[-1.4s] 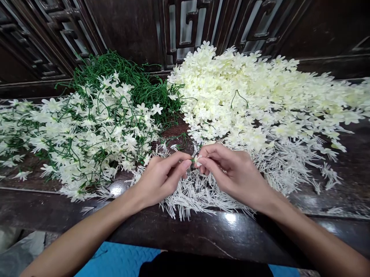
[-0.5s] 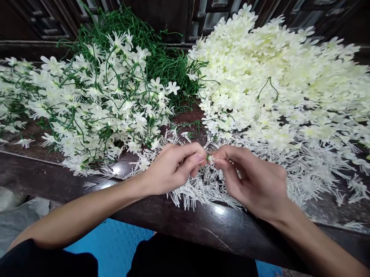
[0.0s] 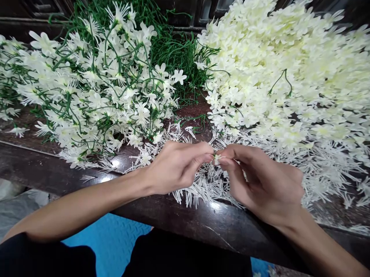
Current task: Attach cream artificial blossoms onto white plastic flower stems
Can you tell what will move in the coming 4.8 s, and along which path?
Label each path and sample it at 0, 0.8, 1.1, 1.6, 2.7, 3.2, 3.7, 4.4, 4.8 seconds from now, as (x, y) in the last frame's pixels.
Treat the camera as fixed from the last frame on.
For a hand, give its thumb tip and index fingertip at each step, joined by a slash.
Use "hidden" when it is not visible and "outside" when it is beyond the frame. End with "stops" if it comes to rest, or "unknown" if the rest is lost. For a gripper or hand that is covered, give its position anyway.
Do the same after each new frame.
green branched plastic stem: (214, 155) (218, 151) (217, 153) (218, 155) (198, 115) (202, 124) (204, 126) (196, 135) (186, 132)
cream blossom with white stamens: (217, 159) (225, 155) (222, 159) (224, 159) (207, 97) (210, 102) (212, 109) (213, 121) (207, 116)
cream artificial blossom: hidden hidden hidden hidden hidden (234, 112) (243, 122) (241, 143) (229, 130)
left hand: (205, 156)/(208, 167) (211, 153)/(217, 154) (214, 153)/(219, 158) (209, 155)/(220, 160) (193, 123)/(215, 126) (200, 134)/(222, 113) (204, 138)/(225, 120) (209, 146)/(219, 140) (208, 137)/(210, 130)
right hand: (223, 160)/(220, 160) (227, 159)/(222, 151) (225, 164)/(219, 161) (230, 162)/(221, 161) (241, 135)/(234, 135) (227, 142)/(217, 129) (235, 134)/(229, 128) (230, 151)/(223, 142) (212, 169)/(210, 169)

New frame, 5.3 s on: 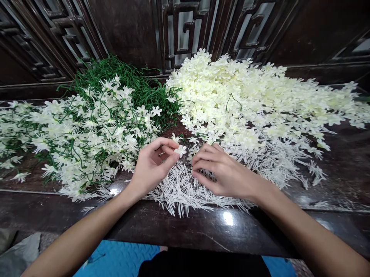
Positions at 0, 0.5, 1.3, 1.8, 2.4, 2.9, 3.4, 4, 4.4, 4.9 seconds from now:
green branched plastic stem: (164, 154) (168, 154) (172, 158) (173, 158) (173, 148) (171, 147) (169, 152) (178, 156) hidden hidden
cream blossom with white stamens: (175, 138) (179, 140) (186, 145) (184, 145) (181, 135) (184, 133) (171, 127) (169, 142) (171, 149) (172, 149)
cream artificial blossom: (180, 151) (185, 152) (190, 160) (192, 159) (197, 157) (195, 167) (196, 161) (199, 156) (193, 162) (193, 161)
left hand: (181, 155)/(180, 149) (185, 160)/(184, 151) (190, 166)/(191, 158) (188, 166)/(190, 159) (180, 157)/(184, 144) (181, 155)/(186, 132) (185, 163)/(183, 126) (187, 162)/(190, 156) (187, 163)/(191, 163) (187, 162)/(192, 161)
right hand: (195, 174)/(195, 178) (203, 165)/(197, 170) (198, 165)/(195, 167) (194, 167)/(190, 160) (197, 158)/(192, 160) (195, 169)/(190, 174) (197, 163)/(188, 163) (200, 160)/(192, 158) (196, 165)/(189, 161) (195, 164)/(190, 167)

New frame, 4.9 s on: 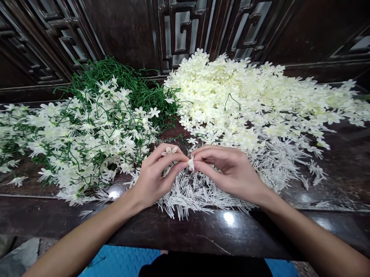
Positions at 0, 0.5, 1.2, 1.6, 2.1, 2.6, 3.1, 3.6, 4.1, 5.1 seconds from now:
green branched plastic stem: hidden hidden (173, 157) (173, 153) (183, 161) (187, 161) (188, 165) (187, 167) hidden hidden
cream blossom with white stamens: (170, 151) (172, 155) (169, 146) (161, 148) (179, 183) (187, 190) hidden hidden hidden hidden
cream artificial blossom: (191, 164) (193, 165) (196, 158) (196, 157) (199, 156) (195, 159) (192, 163) (191, 167) (190, 167) hidden
left hand: (186, 164)/(190, 163) (184, 166)/(190, 166) (186, 164)/(160, 119) (186, 165)/(168, 139) (181, 159)/(185, 156) (184, 163)/(191, 161) (184, 168)/(190, 169) (184, 169)/(189, 171) (175, 172)/(190, 174) (125, 123)/(61, 80)
right hand: (194, 166)/(188, 169) (192, 178)/(185, 166) (196, 163)/(187, 162) (199, 162)/(193, 156) (199, 161)/(194, 163) (199, 164)/(190, 166) (197, 165)/(190, 169) (197, 170)/(189, 171) (194, 172)/(190, 174) (186, 169)/(179, 153)

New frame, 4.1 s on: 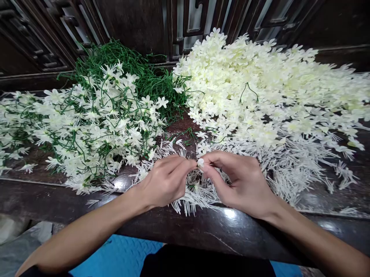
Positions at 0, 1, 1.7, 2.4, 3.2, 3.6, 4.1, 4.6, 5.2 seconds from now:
green branched plastic stem: hidden (195, 142) (202, 141) (200, 144) (196, 149) (195, 153) (195, 154) (195, 155) (207, 173)
green forked plastic stem: hidden hidden (208, 140) (216, 136) (202, 134) (201, 141) (200, 149) (199, 157) (217, 173)
right hand: (205, 168)/(201, 171) (196, 164)/(187, 147) (213, 146)/(203, 132) (209, 155)/(205, 144) (199, 166)/(201, 139) (197, 168)/(193, 160) (201, 168)/(196, 166) (201, 163)/(196, 168) (217, 175)/(238, 193)

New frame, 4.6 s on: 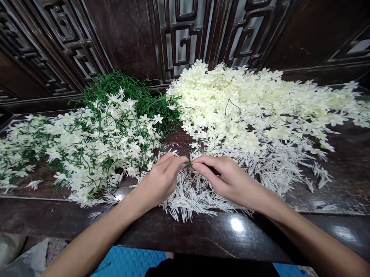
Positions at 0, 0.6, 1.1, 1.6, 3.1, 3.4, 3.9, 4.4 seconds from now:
green branched plastic stem: (188, 164) (197, 178) (201, 196) (171, 170) (182, 157) (181, 151) (173, 147) (174, 145)
green forked plastic stem: (191, 165) (203, 178) (213, 194) hidden (233, 106) stops
left hand: (181, 167)/(191, 162) (188, 177)/(198, 184) (198, 195)/(199, 209) (174, 176)/(168, 193) (181, 161)/(178, 159) (175, 153)/(177, 149) (178, 156)/(181, 150) (188, 169)/(190, 160)
right hand: (192, 170)/(190, 175) (203, 179)/(221, 193) (210, 186)/(227, 209) unknown

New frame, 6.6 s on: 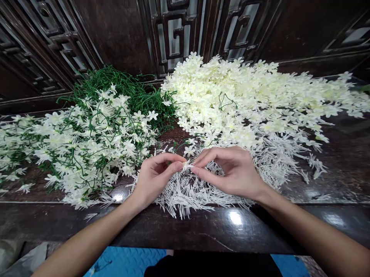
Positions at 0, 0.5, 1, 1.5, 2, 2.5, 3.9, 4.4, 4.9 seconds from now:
green branched plastic stem: (175, 149) (175, 149) (172, 157) (169, 164) (181, 162) (186, 166) (186, 169) (186, 171) (186, 167)
cream artificial blossom: (186, 165) (187, 165) (188, 167) (188, 167) (196, 160) (197, 158) (190, 169) (189, 172) (190, 166)
left hand: (183, 165)/(186, 162) (186, 168)/(189, 162) (187, 171)/(191, 165) (186, 169)/(188, 164) (177, 158)/(175, 155) (183, 165)/(189, 163) (183, 172)/(189, 172) (182, 174)/(187, 175) (185, 172)/(189, 169)
right hand: (196, 172)/(197, 174) (194, 175)/(193, 178) (193, 175)/(190, 177) (190, 185)/(188, 166) (194, 164)/(192, 166) (197, 163)/(196, 165) (194, 173)/(186, 172) (193, 173)/(186, 174) (193, 168)/(186, 170)

